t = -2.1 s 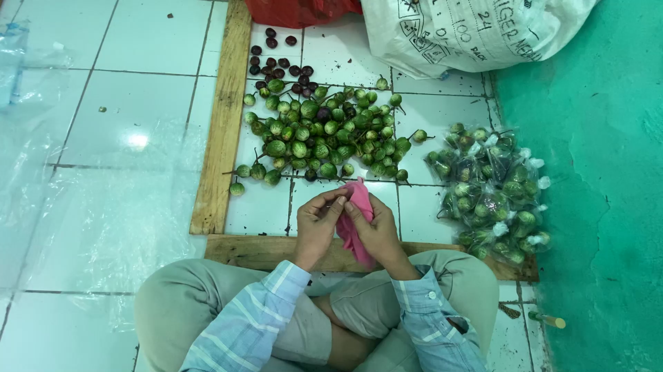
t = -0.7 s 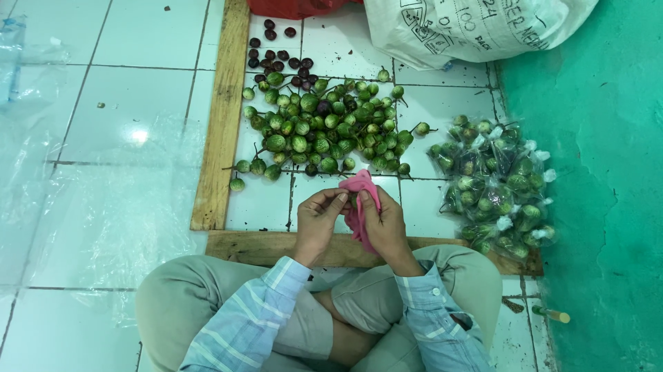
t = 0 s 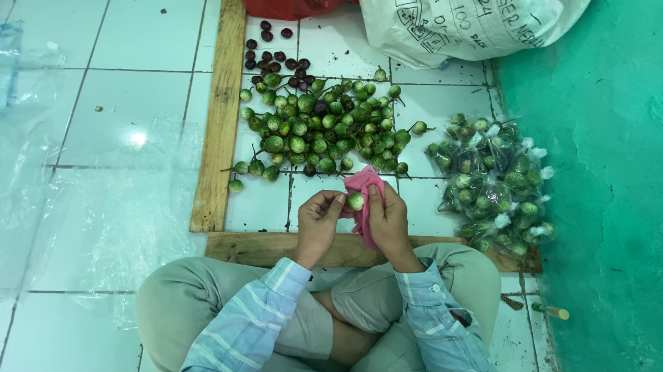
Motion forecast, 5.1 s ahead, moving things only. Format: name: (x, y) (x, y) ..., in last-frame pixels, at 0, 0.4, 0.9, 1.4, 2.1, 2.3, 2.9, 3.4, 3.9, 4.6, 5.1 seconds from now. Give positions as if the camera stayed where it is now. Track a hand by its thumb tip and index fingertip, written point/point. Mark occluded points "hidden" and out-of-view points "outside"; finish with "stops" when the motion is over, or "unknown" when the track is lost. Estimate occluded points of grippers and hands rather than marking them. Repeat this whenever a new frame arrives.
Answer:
small green and white eggplant: (355, 202) (355, 203) (354, 204) (318, 197) (311, 217) (309, 222) stops
left hand: (343, 196)/(349, 197) (341, 202)/(344, 202) (344, 200)/(346, 202) (307, 189)/(311, 191) (301, 221)/(301, 224) (303, 220)/(300, 219) (303, 219)/(299, 215) (308, 204)/(303, 201) (292, 174)/(289, 170) (313, 163)/(303, 151) (318, 150)/(311, 141)
right hand: (370, 188)/(354, 194) (346, 202)/(344, 194) (369, 186)/(361, 198) (369, 182)/(363, 192) (373, 184)/(370, 187) (388, 179)/(380, 184) (386, 180)/(378, 185) (383, 182)/(374, 185) (389, 178)/(378, 180) (379, 174)/(366, 177) (384, 172)/(372, 174)

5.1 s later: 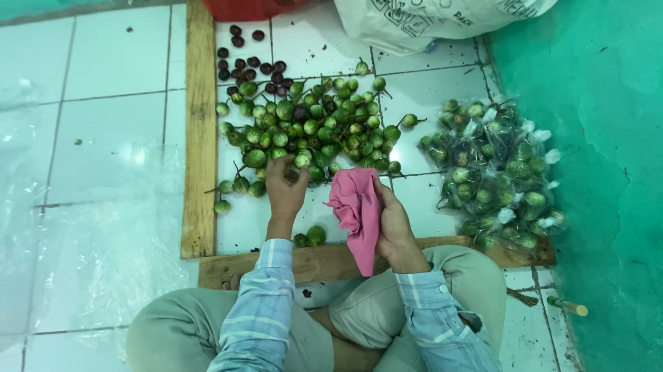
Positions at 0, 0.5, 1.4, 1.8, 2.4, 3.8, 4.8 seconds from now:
pink cloth: (356, 213) (347, 214) (331, 263) (330, 280) (326, 314) (354, 354) (324, 245)
small green and white eggplant: (302, 160) (306, 191) (312, 252) (309, 263) (305, 281) hidden hidden
left hand: (301, 166)/(294, 156) (346, 219)/(342, 203) (314, 250)/(312, 237) (322, 257)/(316, 243) (302, 269)/(299, 253) (326, 301)/(328, 296) (318, 246)/(308, 222)
right hand: (373, 183)/(360, 187) (338, 212)/(335, 207) (327, 243)/(320, 242) (318, 271)/(321, 265) (322, 292)/(303, 286) (356, 332)/(348, 345) (307, 245)/(312, 241)

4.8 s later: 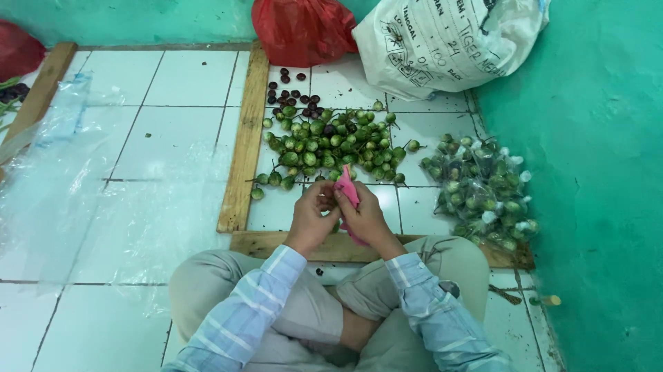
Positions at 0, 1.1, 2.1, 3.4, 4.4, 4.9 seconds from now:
pink cloth: (348, 196) (350, 184) (345, 197) (352, 188) (352, 191) (353, 231)
small green and white eggplant: hidden hidden (340, 194) (346, 197) (329, 206) (326, 212)
left hand: (342, 203)/(336, 185) (343, 205)/(333, 176) (338, 195)/(336, 187) (345, 196)/(341, 188) (332, 205)/(329, 195) (325, 215)/(320, 207)
right hand: (337, 193)/(339, 195) (347, 184)/(344, 176) (343, 173)/(336, 184) (352, 176)/(345, 186) (348, 181)/(349, 196) (343, 210)/(359, 205)

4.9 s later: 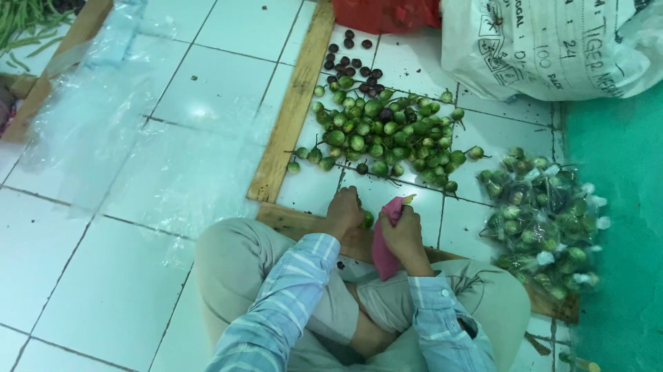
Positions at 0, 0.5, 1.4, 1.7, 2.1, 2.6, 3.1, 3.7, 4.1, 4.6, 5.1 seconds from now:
larger green eggplant: (367, 219) (367, 219) (367, 219) (367, 219) (367, 219) (367, 219) (367, 219) (367, 219) (365, 219) (380, 181) (378, 175)
small clear plastic bag: hidden hidden hidden hidden (199, 206) (248, 169) (379, 157) (357, 144) (360, 146) (359, 155) (374, 170)
left hand: (358, 208)/(354, 198) (353, 214)/(346, 203) (185, 216)/(175, 210) (192, 217)/(179, 209) (176, 209)/(181, 203) (221, 180)/(227, 174) (358, 169)/(362, 174) (344, 153)/(349, 149) (351, 152)/(354, 150) (347, 156)/(350, 150) (360, 169)/(365, 167)
right hand: (381, 214)/(399, 210) (375, 228)/(398, 217) (216, 187)/(217, 209) (206, 183)/(212, 205) (216, 184)/(221, 197) (274, 153)/(268, 155) (358, 166)/(368, 152) (372, 195)/(379, 186) (361, 227)/(372, 217) (381, 182)/(373, 183) (369, 185)/(380, 165)

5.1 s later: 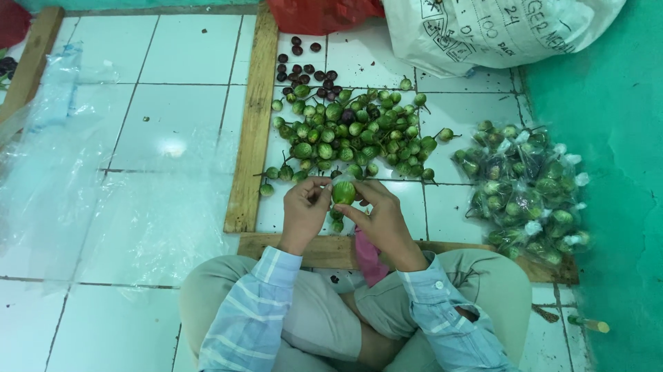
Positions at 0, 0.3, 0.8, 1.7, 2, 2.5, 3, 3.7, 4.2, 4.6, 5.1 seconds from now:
small green and white eggplant: (337, 225) (337, 225) (337, 225) (337, 225) (337, 225) (342, 224) (348, 222) (360, 185) hidden hidden hidden
small green and white eggplant: (336, 213) (336, 213) (336, 213) (346, 202) (349, 191) (323, 190) hidden hidden hidden hidden hidden
small clear plastic bag: (340, 186) (337, 189) (332, 194) (328, 197) (330, 203) (321, 203) (320, 210) (319, 211) (321, 207) (328, 212) (344, 198)
left hand: (326, 186)/(332, 182) (325, 183)/(333, 177) (306, 180)/(314, 177) (308, 188)/(316, 183) (308, 186)/(315, 183) (305, 183)/(311, 186) (305, 183)/(311, 186) (305, 184)/(311, 185) (307, 185)/(314, 188) (293, 184)/(302, 173) (347, 201)/(357, 204)
right hand: (337, 204)/(345, 180) (339, 195)/(348, 184) (359, 185)/(352, 181) (347, 213)/(346, 187) (346, 196)/(348, 183) (320, 200)/(327, 177) (345, 224)/(346, 209) (347, 193)/(369, 181) (325, 218)/(317, 199) (330, 195)/(330, 207) (354, 186)/(354, 199)

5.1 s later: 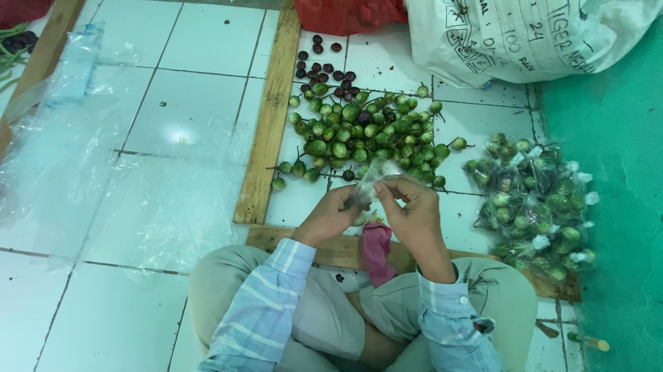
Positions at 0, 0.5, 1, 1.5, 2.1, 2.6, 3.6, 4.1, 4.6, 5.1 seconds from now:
small clear plastic bag: (365, 194) (345, 242) (357, 230) (392, 176) (362, 215) (369, 210) (365, 209) (363, 211) (370, 216) (367, 209)
left hand: (365, 197)/(375, 202) (361, 218)/(363, 231) (356, 233)/(355, 230) (366, 204)/(372, 193) (354, 210)/(362, 199) (359, 200)/(364, 193) (363, 204)/(364, 204) (362, 204)/(360, 184) (360, 202)/(355, 181) (358, 197)/(357, 186)
right hand: (379, 181)/(376, 195) (375, 227)/(356, 195) (367, 229)/(377, 242) (367, 222)/(369, 232) (365, 206)/(361, 200) (364, 211)/(369, 184) (373, 204)/(370, 207) (373, 207)/(370, 210) (369, 210)/(374, 195) (377, 202)/(376, 187)

